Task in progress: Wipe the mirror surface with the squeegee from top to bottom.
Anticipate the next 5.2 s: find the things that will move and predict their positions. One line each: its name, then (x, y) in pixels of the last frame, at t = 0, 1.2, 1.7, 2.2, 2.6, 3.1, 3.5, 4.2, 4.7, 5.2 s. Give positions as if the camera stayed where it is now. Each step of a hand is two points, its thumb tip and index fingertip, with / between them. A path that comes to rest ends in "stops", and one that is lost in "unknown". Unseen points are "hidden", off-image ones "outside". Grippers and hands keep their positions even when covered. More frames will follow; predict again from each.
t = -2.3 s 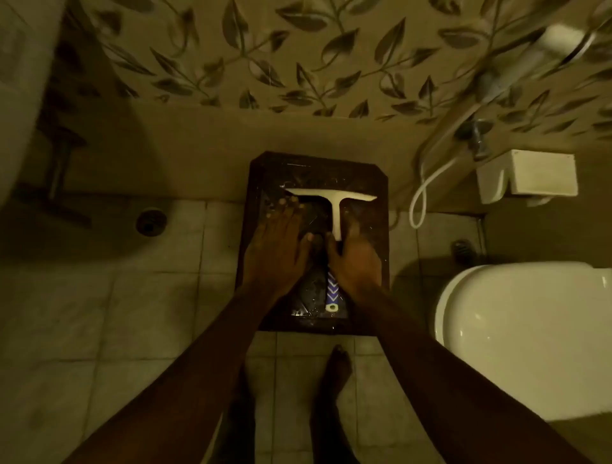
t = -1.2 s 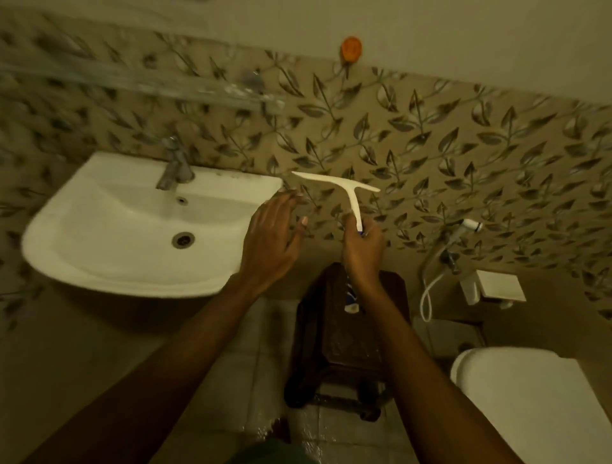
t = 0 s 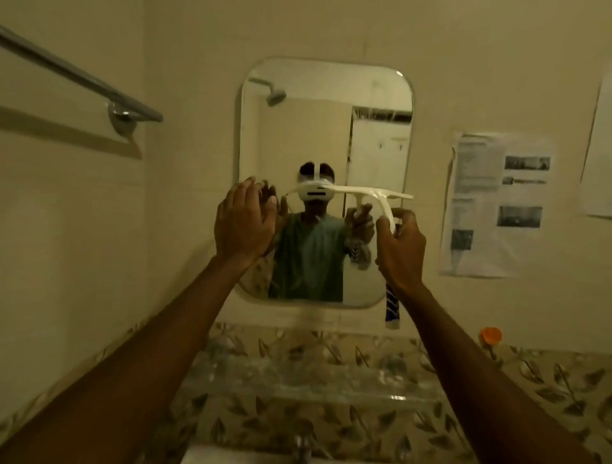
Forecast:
white squeegee with blue patterned handle: (391, 230) (395, 174) (390, 145) (406, 117) (409, 156) (406, 192) (413, 159) (414, 134) (396, 194) (396, 176)
left hand: (271, 198)/(260, 186) (232, 131)/(238, 150) (235, 134)/(241, 164) (236, 139)/(243, 169) (237, 140)/(244, 170) (236, 144)/(243, 174) (238, 147)/(243, 179) (237, 167)/(239, 195) stops
right hand: (381, 216)/(383, 215) (389, 159)/(391, 165) (384, 129)/(384, 143) (398, 87)/(397, 109) (400, 126)/(394, 150) (397, 167)/(393, 193) (401, 130)/(400, 154) (402, 100)/(402, 126) (385, 165)/(381, 191) (387, 150)/(381, 172)

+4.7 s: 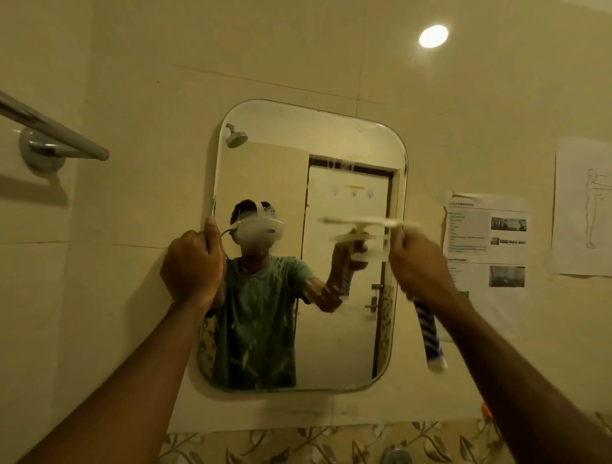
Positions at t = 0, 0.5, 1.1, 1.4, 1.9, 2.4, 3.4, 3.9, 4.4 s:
white squeegee with blue patterned handle: (406, 258) (401, 236) (405, 264) (401, 345) (398, 350) (406, 319) (378, 435) (378, 414) (377, 370)
left hand: (211, 220)/(210, 254) (210, 221)/(210, 257) (205, 233)/(207, 268) (203, 250)/(206, 284) (202, 260)/(205, 292) (206, 266)/(201, 298) (201, 287)/(205, 317) (200, 288)/(205, 318) (212, 264)/(192, 300)
right hand: (391, 225)/(387, 253) (390, 208)/(382, 231) (396, 236)/(389, 261) (394, 324)/(388, 348) (388, 329)/(382, 349) (399, 291)/(391, 317) (374, 413)/(365, 433) (375, 392)/(365, 420) (376, 348)/(362, 366)

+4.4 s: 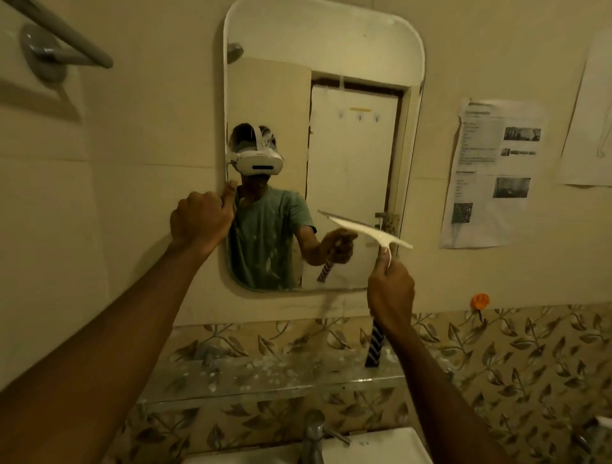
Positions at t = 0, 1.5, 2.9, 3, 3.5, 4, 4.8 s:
white squeegee with blue patterned handle: (385, 268) (396, 61) (376, 135) (372, 151) (366, 214) (354, 263) (356, 282)
left hand: (231, 180)/(215, 215) (216, 55)/(221, 92) (221, 101)/(224, 137) (221, 105)/(223, 141) (221, 151)/(223, 182) (220, 171)/(222, 198) (221, 203)/(222, 225)
right hand: (385, 250)/(371, 266) (391, 15)/(377, 57) (375, 106)/(365, 131) (369, 131)/(361, 152) (360, 192)/(352, 213) (349, 256)/(346, 268) (350, 266)/(346, 282)

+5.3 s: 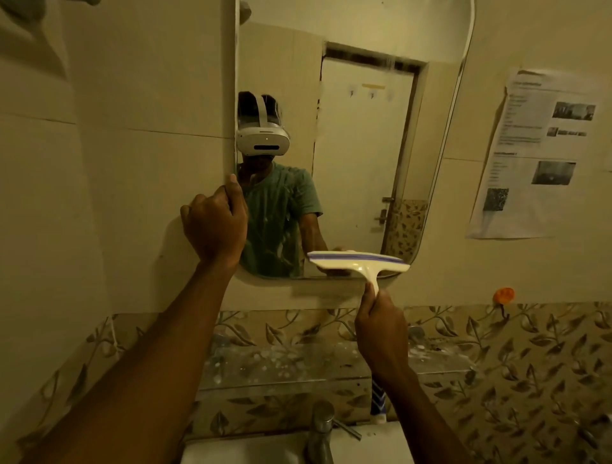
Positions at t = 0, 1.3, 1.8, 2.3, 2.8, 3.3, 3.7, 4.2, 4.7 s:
white squeegee with blue patterned handle: (374, 299) (377, 298) (388, 75) (353, 70) (374, 13) (354, 139) (346, 200) (349, 192) (339, 261)
left hand: (230, 178)/(229, 204) (213, 131)/(221, 165) (212, 1)/(230, 56) outside/(230, 53) (212, 3)/(229, 56) (216, 11)/(229, 66) (220, 60)/(231, 107) (227, 118)/(233, 154) (228, 174)/(233, 209)
right hand: (369, 284)/(364, 300) (376, 281)/(364, 301) (389, 27)/(373, 57) (341, 34)/(336, 59) outside (353, 109)/(337, 135) (334, 189)/(329, 204) (342, 168)/(334, 191) (332, 237)/(323, 258)

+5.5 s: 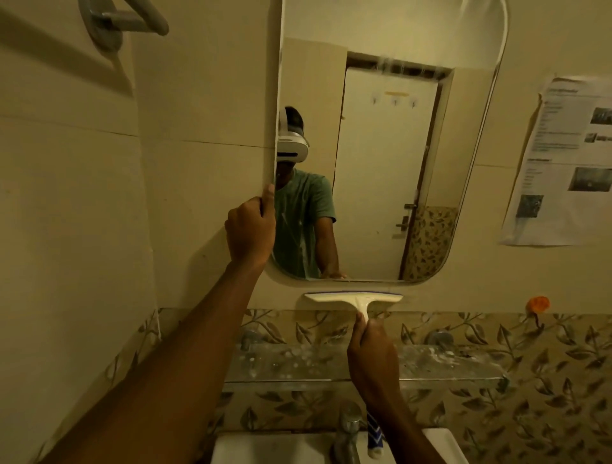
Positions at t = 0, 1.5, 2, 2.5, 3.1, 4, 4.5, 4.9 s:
white squeegee with blue patterned handle: (365, 335) (364, 29) (357, 123) (336, 218) (330, 235) (322, 287) (322, 288) (321, 259)
left hand: (269, 188)/(270, 218) (256, 22)/(289, 85) (236, 28)/(286, 82) (275, 69)/(281, 93) (274, 70)/(274, 104) (277, 131)/(272, 161) (275, 146)/(273, 160) (274, 164)/(268, 190)
right hand: (363, 314)/(357, 330) outside/(354, 9) (344, 81)/(339, 110) (325, 202)/(326, 206) (317, 226)/(319, 231) (314, 275)/(312, 285) (313, 275)/(313, 285) (313, 243)/(310, 257)

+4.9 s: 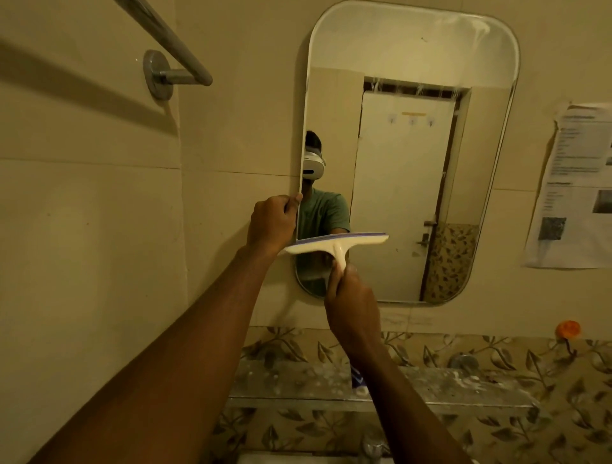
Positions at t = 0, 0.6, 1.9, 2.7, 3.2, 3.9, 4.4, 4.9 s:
white squeegee with blue patterned handle: (343, 280) (343, 274) (340, 356) (373, 292) (404, 293) (431, 280) (429, 273) (357, 237)
left hand: (299, 192)/(293, 215) (298, 208)/(292, 233) (298, 211)/(293, 234) (283, 223)/(297, 245) (283, 224)/(297, 241) (280, 226)/(294, 243) (279, 227)/(293, 245) (285, 165)/(301, 189)
right hand: (336, 265)/(332, 278) (334, 266)/(335, 274) (336, 334)/(328, 349) (344, 289)/(365, 300) (387, 291)/(387, 295) (419, 274)/(414, 286) (417, 268)/(414, 259) (333, 228)/(347, 240)

